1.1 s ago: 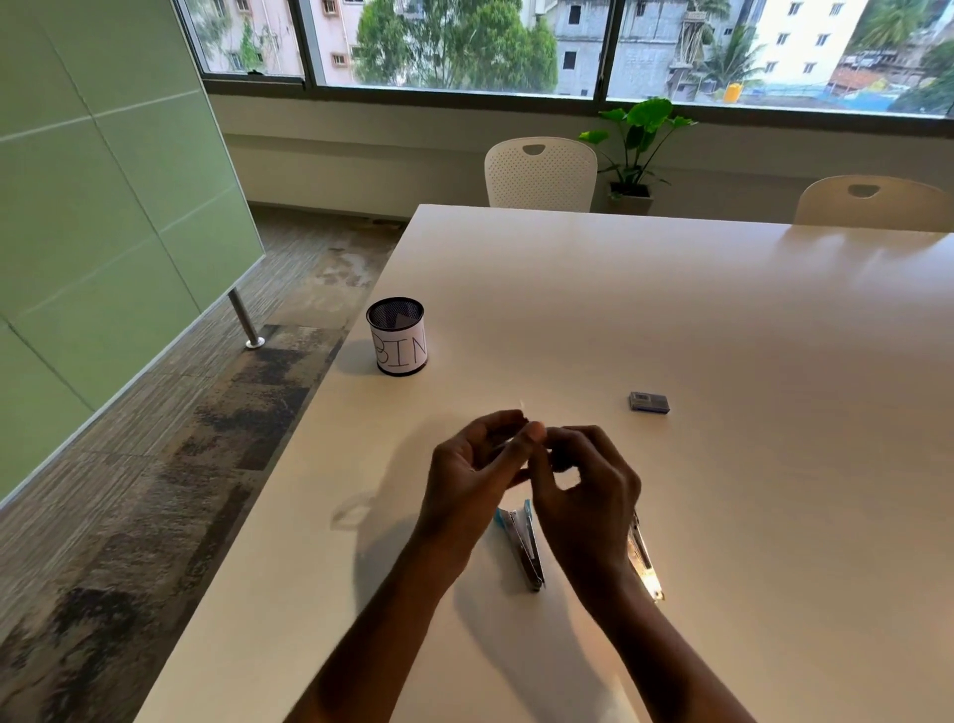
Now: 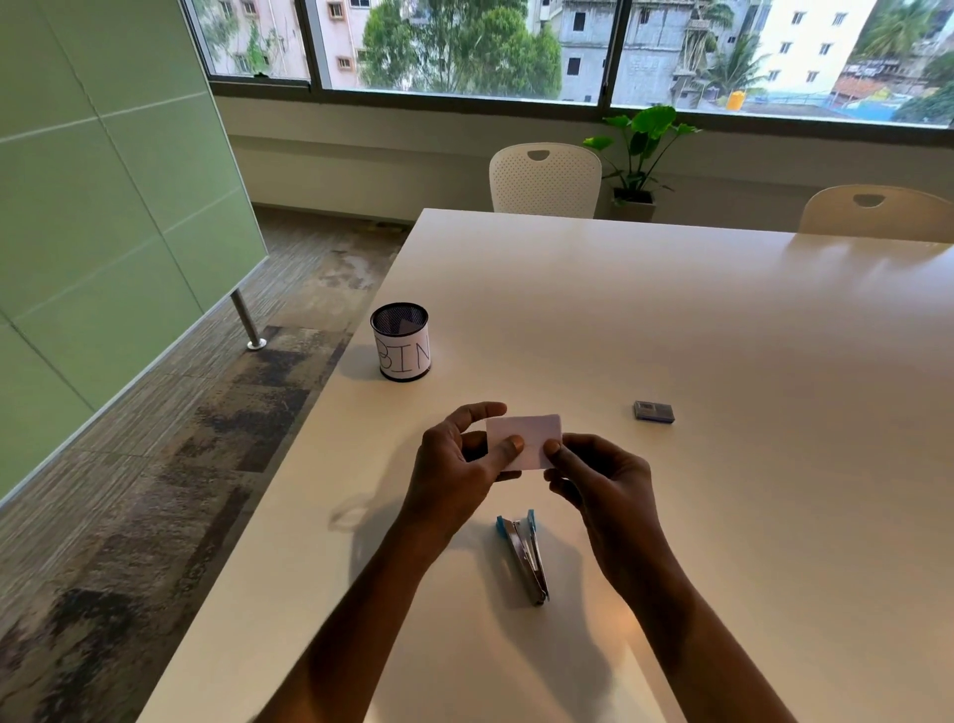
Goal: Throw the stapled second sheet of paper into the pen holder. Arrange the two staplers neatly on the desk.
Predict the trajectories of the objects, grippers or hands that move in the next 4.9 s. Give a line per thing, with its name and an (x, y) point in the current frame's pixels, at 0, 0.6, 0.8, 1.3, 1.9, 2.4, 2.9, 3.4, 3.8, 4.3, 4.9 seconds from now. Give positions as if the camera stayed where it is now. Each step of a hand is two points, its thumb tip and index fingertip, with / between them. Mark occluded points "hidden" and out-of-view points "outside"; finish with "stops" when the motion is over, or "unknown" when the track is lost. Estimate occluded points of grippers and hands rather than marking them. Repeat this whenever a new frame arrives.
folded white paper: (525, 441) (471, 326) (431, 287) (397, 313) (395, 320) hidden hidden hidden hidden hidden hidden
blue and silver stapler: (526, 558) (526, 558) (526, 558) (526, 558) (526, 558) (526, 558) (526, 558) (526, 551) (524, 513) (517, 465) (519, 467)
black and silver stapler: (636, 567) (636, 567) (636, 567) (636, 567) (636, 567) (636, 567) (636, 567) (635, 556) (615, 513) (603, 472) (603, 473)
left hand: (519, 434)/(500, 402) (477, 416)/(451, 405) (479, 421)/(448, 397) (481, 421)/(448, 393) (480, 421)/(447, 393) (479, 425)/(447, 398) (508, 444)/(494, 436) (567, 610)/(538, 500) (552, 562)/(533, 469) (541, 508)/(522, 423) (531, 508)/(509, 412)
right hand: (552, 445)/(546, 438) (501, 324)/(492, 319) (461, 288)/(452, 280) (412, 297)/(405, 298) (416, 312)/(404, 314) (498, 297)/(492, 297) (589, 426)/(584, 416) (613, 562)/(620, 514) (596, 509)/(613, 480) (577, 475)/(610, 434) (587, 512)/(606, 434)

